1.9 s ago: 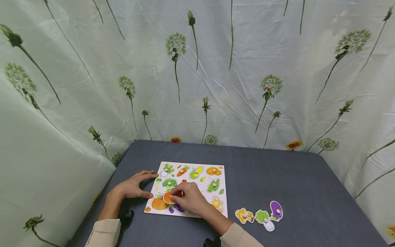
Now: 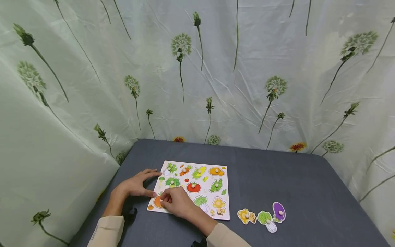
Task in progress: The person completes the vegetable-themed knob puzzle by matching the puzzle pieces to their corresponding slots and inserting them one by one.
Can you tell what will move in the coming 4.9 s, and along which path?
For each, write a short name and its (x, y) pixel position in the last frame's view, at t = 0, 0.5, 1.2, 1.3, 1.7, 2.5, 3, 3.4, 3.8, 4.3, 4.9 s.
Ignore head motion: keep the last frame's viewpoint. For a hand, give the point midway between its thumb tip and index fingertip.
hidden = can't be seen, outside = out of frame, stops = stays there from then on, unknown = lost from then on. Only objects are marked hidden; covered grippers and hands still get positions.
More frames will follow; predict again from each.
purple eggplant puzzle piece: (279, 212) (279, 212) (279, 212) (279, 212) (279, 212) (279, 212) (279, 212) (279, 211) (279, 211) (280, 210) (273, 203)
right hand: (158, 204) (175, 194) (203, 193) (208, 193) (229, 191) (261, 197) (273, 208) (275, 212) (278, 214) (279, 213) (272, 206)

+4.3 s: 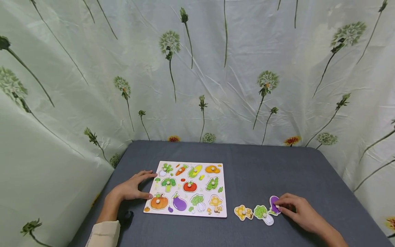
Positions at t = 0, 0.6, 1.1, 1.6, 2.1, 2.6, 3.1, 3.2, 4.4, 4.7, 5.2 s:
purple eggplant puzzle piece: (275, 205) (269, 199) (260, 193) (253, 191) (244, 189) (237, 188) (227, 190) (225, 190) (193, 194) (187, 198) (180, 202)
right hand: (275, 209) (268, 202) (259, 197) (252, 195) (242, 193) (234, 192) (223, 193) (221, 193) (190, 198) (183, 202) (176, 206)

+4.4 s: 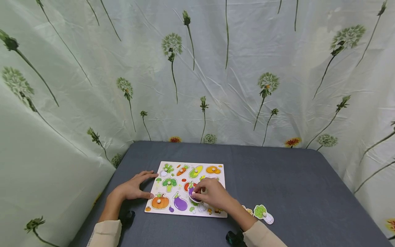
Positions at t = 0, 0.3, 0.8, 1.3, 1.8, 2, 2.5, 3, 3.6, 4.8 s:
purple eggplant puzzle piece: (194, 193) (188, 198) (181, 201) stops
right hand: (191, 197) (184, 202) (177, 205) (174, 205) (176, 205) (181, 201) (199, 191) (221, 189) (243, 196) (260, 216)

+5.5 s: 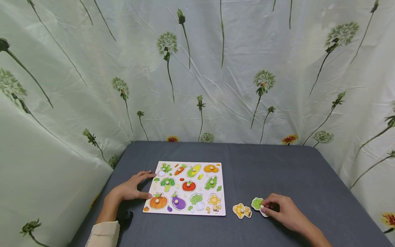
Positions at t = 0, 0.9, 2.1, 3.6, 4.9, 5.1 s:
green and white cabbage puzzle piece: (260, 207) (250, 194) (215, 192) (197, 201) stops
right hand: (260, 210) (249, 198) (214, 196) (196, 205) (199, 201) (205, 198)

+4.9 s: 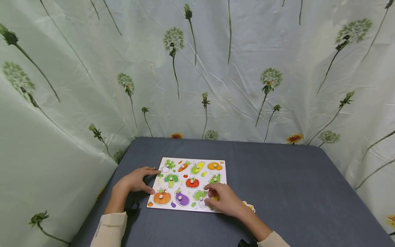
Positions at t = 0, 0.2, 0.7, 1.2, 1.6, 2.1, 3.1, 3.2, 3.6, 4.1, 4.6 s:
yellow mushroom puzzle piece: (248, 207) (248, 207) (248, 207) (248, 207) (246, 209) (246, 208) (248, 201) (247, 199) (241, 197) (229, 196) (221, 198)
right hand: (203, 198) (208, 195) (222, 193) (238, 199) (242, 209) (243, 211) (245, 204) (245, 203) (238, 199) (227, 198) (220, 200)

